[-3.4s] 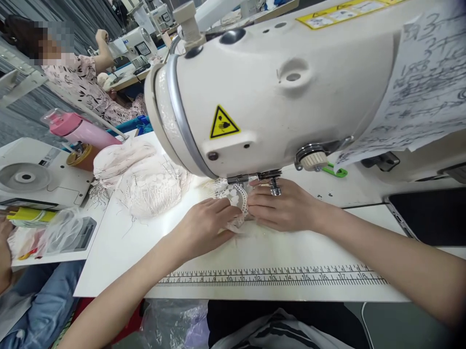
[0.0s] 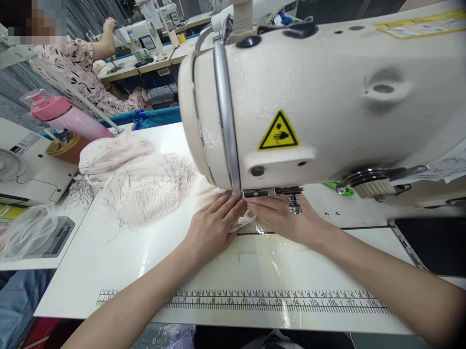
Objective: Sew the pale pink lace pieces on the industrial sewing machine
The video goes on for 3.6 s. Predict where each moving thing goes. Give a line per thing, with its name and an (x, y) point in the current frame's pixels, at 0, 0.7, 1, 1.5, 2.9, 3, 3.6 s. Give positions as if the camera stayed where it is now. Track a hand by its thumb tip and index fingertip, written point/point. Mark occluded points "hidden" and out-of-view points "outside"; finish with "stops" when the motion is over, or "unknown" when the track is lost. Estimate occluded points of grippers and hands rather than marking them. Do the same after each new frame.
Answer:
pale pink lace piece: (232, 206) (229, 201) (230, 200) (227, 199) stops

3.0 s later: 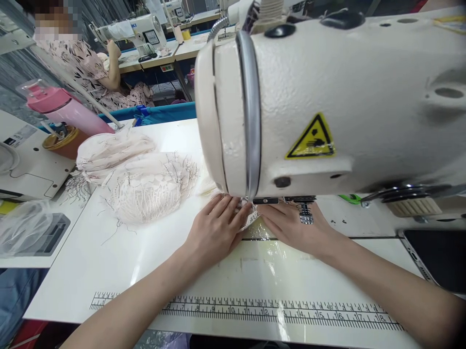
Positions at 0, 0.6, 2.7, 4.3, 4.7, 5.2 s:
pale pink lace piece: (232, 204) (229, 201) (218, 188) (210, 184) hidden hidden
left hand: (244, 223)/(251, 204) (231, 222)/(246, 208) (240, 214)/(247, 201) (241, 211)/(240, 199) unknown
right hand: (267, 210)/(256, 213) (267, 211)/(254, 213) (264, 204)/(249, 201) (265, 202)/(262, 193) unknown

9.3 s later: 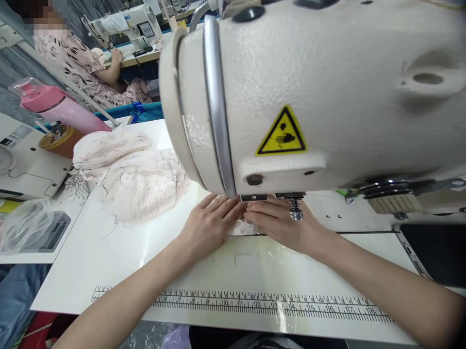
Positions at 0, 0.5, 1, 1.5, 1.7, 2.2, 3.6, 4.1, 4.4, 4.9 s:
pale pink lace piece: (237, 215) (235, 214) (236, 212) (236, 210) (235, 210) (231, 206) (231, 207) (232, 205) (228, 202) (226, 200)
left hand: (229, 216)/(250, 204) (225, 220)/(243, 201) (233, 220)/(245, 201) (236, 218)/(249, 202) (229, 219)/(247, 206) (223, 216)/(240, 202) (234, 211)/(239, 197) (231, 213)/(236, 213) (225, 207)/(231, 212) (227, 220)/(222, 228)

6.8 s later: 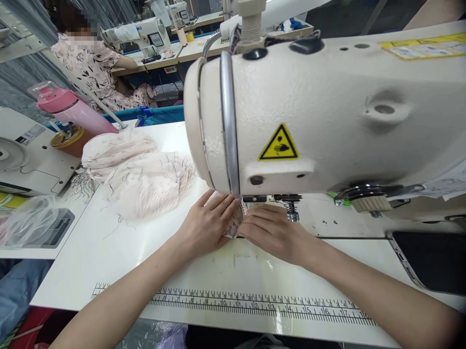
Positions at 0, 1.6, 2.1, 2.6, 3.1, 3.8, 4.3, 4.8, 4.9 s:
pale pink lace piece: (232, 213) (229, 206) (229, 201) (227, 198) (224, 196) (219, 194) stops
left hand: (231, 226)/(239, 202) (233, 213)/(236, 211) stops

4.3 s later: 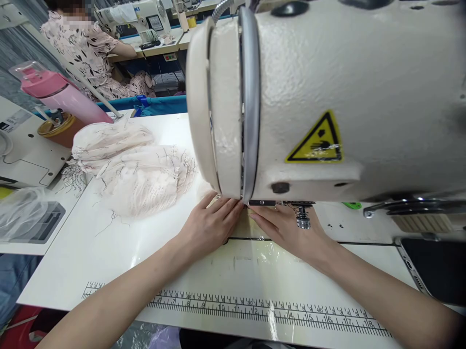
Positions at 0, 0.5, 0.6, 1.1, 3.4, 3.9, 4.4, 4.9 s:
pale pink lace piece: (144, 182) (144, 182) (144, 182) (144, 182) (144, 178) (146, 183) (102, 259) (250, 257)
left hand: (236, 215)/(246, 204) (236, 214)/(247, 202) (236, 214)/(247, 202) (237, 213)/(244, 201) (165, 188)/(168, 187) (114, 187)/(117, 190) (90, 211)/(92, 211) (251, 233)/(250, 218)
right hand: (263, 224)/(245, 213) (255, 215)/(244, 204) stops

